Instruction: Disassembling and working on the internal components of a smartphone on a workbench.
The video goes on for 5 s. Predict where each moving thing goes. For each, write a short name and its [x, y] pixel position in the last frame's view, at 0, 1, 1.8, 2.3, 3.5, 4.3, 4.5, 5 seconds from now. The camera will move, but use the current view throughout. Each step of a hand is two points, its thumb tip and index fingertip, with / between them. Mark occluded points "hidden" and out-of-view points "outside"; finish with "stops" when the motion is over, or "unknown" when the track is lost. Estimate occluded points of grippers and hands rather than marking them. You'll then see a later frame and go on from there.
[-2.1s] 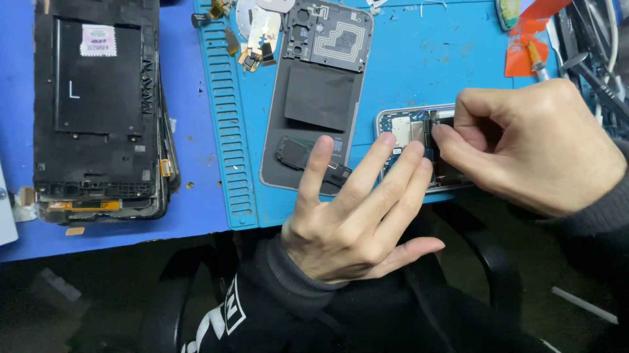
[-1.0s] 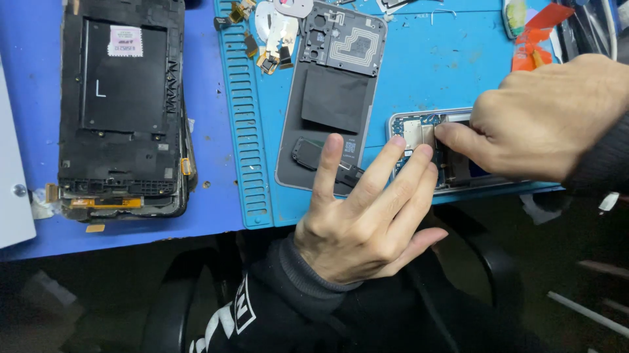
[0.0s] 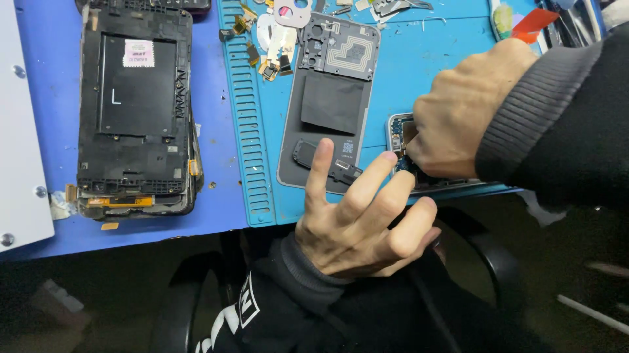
black flex ribbon cable: hidden hidden hidden hidden [493, 143] [484, 147] [489, 146] [473, 147]
left hand: [431, 227]/[422, 207] [450, 240]/[423, 164] [462, 253]/[437, 182] [463, 255]/[433, 184] [478, 253]/[441, 159] [493, 227]/[442, 136] [496, 231]/[451, 142] [494, 232]/[450, 143]
right hand: [417, 138]/[470, 141] [444, 140]/[452, 151] [429, 152]/[471, 152] [428, 152]/[469, 154] [513, 161]/[517, 123] [498, 169]/[502, 131] [501, 170]/[505, 131] [503, 172]/[490, 133]

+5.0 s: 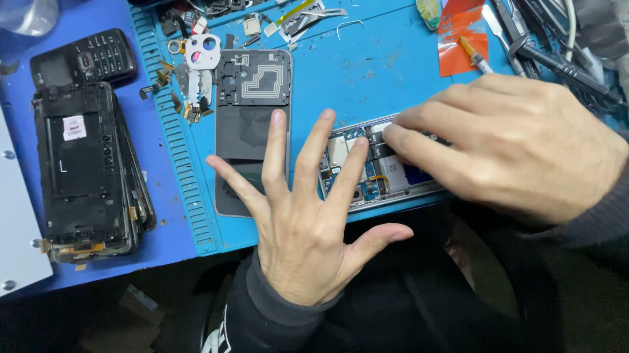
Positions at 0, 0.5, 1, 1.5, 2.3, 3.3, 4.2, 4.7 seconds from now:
black flex ribbon cable: [385, 142] [383, 143] [397, 136] [437, 131] [430, 141] [416, 131] [424, 145] [421, 137]
left hand: [414, 232]/[358, 143] [405, 218]/[347, 136] [430, 238]/[375, 143] [440, 249]/[403, 137] [426, 207]/[412, 165] [414, 201]/[408, 155] [422, 219]/[413, 165] [419, 207]/[413, 158]
right hand: [426, 163]/[398, 125] [430, 165]/[395, 132] [428, 163]/[410, 130] [449, 150]/[435, 90] [523, 131]/[503, 109] [519, 129]/[470, 119] [519, 159]/[483, 127] [552, 147]/[525, 126]

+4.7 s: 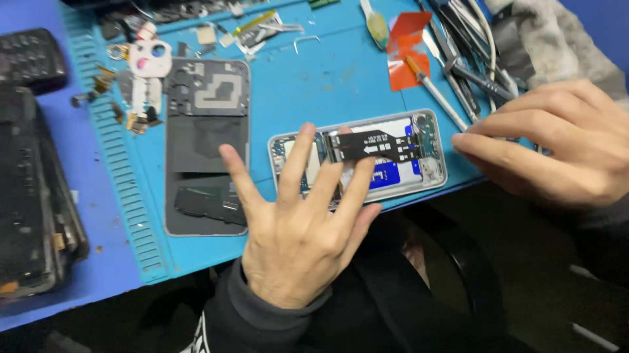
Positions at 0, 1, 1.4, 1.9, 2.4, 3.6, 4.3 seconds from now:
right hand: [484, 152]/[462, 134] [450, 157]/[425, 133] [448, 173]/[435, 135] [448, 173]/[435, 136] [455, 166]/[431, 145] [463, 161]/[433, 146] [497, 146]/[455, 144]

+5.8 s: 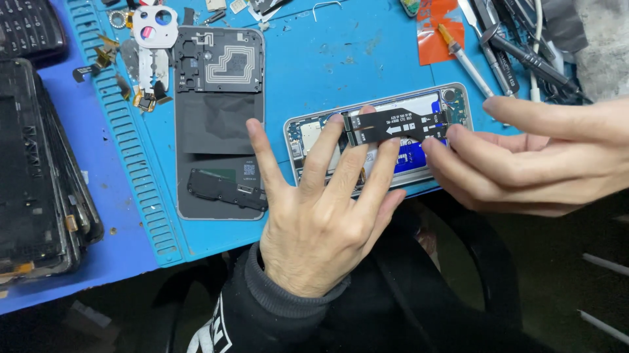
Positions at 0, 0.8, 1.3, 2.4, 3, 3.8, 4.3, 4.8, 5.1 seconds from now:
right hand: [477, 139]/[433, 151] [459, 137]/[408, 198] [458, 138]/[405, 204] [492, 155]/[463, 123] [513, 140]/[470, 121] [530, 129]/[467, 126] [523, 103]/[469, 125] [514, 95]/[475, 127] [528, 99]/[467, 129]

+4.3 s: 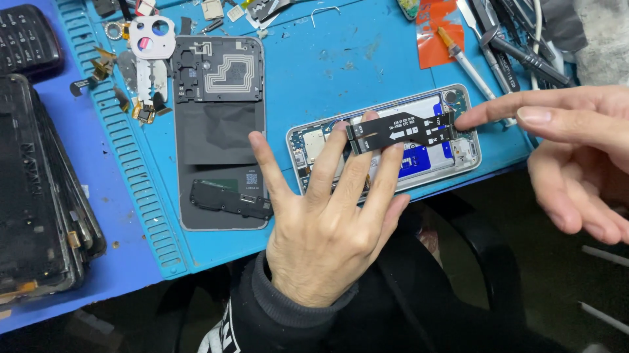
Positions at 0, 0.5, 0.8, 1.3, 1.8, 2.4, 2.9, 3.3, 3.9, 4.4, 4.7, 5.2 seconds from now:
black flex ribbon cable: [401, 129] [402, 130] [400, 131] [401, 130] [405, 132] [403, 131] [401, 131] [402, 132] [404, 132] [404, 133] [407, 126] [418, 113]
right hand: [523, 104]/[470, 126] [514, 97]/[475, 127] [529, 101]/[468, 129] [520, 94]/[467, 130] [559, 100]/[576, 91] [501, 141]/[465, 123] [495, 137]/[464, 120] [498, 146]/[465, 127] [501, 155]/[468, 133] [500, 150]/[469, 131] [502, 145]/[468, 126] [528, 153]/[488, 132]

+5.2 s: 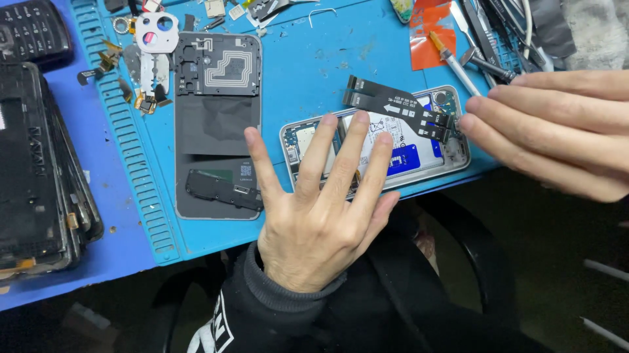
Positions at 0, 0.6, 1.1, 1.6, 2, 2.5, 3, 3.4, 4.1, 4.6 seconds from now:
black flex ribbon cable: [401, 106] [393, 102] [380, 108] [386, 99] [204, 120] [200, 101] stops
left hand: [392, 195]/[386, 138] [338, 234]/[348, 219] [290, 240]/[293, 238] [272, 248]/[271, 246] [263, 251]/[269, 245] [271, 246]/[279, 238] [314, 217]/[315, 182] [400, 176]/[386, 100] [414, 203]/[379, 119] unknown
right hand: [507, 146]/[468, 124] [448, 130]/[431, 107] [426, 119]/[415, 71] [367, 101]/[383, 76] [215, 86]/[230, 82] [277, 60]/[276, 40] unknown

